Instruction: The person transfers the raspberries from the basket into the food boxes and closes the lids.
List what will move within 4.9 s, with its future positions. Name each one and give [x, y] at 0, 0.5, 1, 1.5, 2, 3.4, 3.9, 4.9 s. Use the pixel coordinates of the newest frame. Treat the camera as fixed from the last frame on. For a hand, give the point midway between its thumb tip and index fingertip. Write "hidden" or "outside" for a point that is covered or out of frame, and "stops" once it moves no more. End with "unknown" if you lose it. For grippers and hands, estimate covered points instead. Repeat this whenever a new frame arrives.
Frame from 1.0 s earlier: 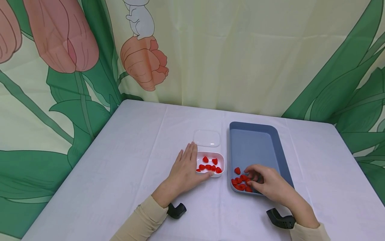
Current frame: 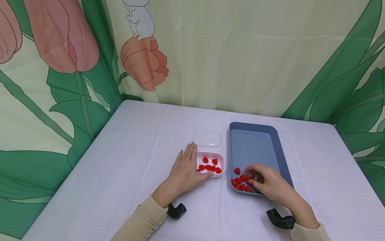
red raspberry: [249, 179] [250, 178] [251, 176] [250, 173] [246, 170] [233, 163] [228, 162] [215, 160]
right hand: [249, 179] [251, 177] [252, 175] [251, 173] [248, 170] [234, 163] [228, 162] [216, 160]

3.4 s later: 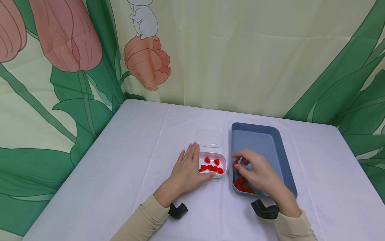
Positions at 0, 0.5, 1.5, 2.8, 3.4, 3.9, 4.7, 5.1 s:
red raspberry: [235, 164] [230, 163] [217, 160] stops
right hand: [236, 163] [231, 162] [218, 160] [221, 157] [237, 157] [246, 161] [251, 168] [251, 171]

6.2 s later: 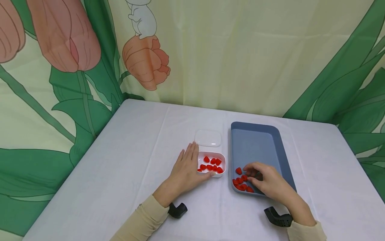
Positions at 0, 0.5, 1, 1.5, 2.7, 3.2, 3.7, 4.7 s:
red raspberry: [244, 177] [245, 177] [244, 176] [245, 175] [244, 168] [239, 163] [233, 159] [219, 158]
right hand: [249, 177] [248, 178] [247, 177] [247, 177] [246, 170] [242, 164] [235, 160] [221, 159]

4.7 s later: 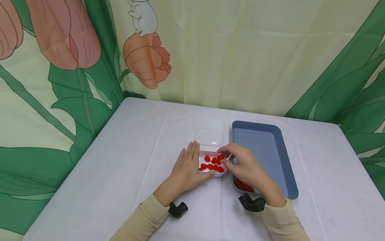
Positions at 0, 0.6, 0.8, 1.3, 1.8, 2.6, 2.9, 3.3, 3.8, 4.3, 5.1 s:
red raspberry: [221, 157] [213, 158] [210, 158] [207, 159] [206, 163] stops
right hand: [222, 159] [214, 159] [211, 158] [207, 159] [209, 158] [218, 156] [224, 157] [236, 158] [242, 161] [244, 164] [243, 169]

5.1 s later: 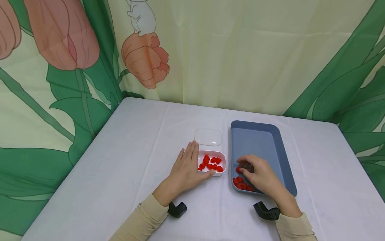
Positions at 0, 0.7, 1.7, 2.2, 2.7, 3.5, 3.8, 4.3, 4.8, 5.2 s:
red raspberry: [238, 169] [238, 168] [239, 166] [238, 162] [233, 157] [220, 157] [216, 157] [211, 161] stops
right hand: [242, 168] [241, 168] [241, 166] [239, 163] [234, 158] [221, 157] [217, 157] [214, 158] [218, 157] [225, 158]

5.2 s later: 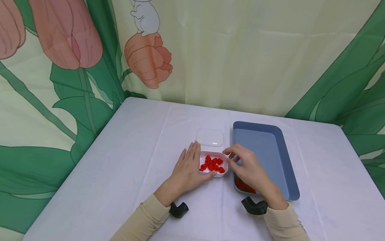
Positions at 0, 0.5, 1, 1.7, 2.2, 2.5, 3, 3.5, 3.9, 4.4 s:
right hand: [227, 159] [238, 163] [246, 167] [246, 172] [247, 175] [248, 176] [244, 177] [243, 179] [243, 180] [245, 176]

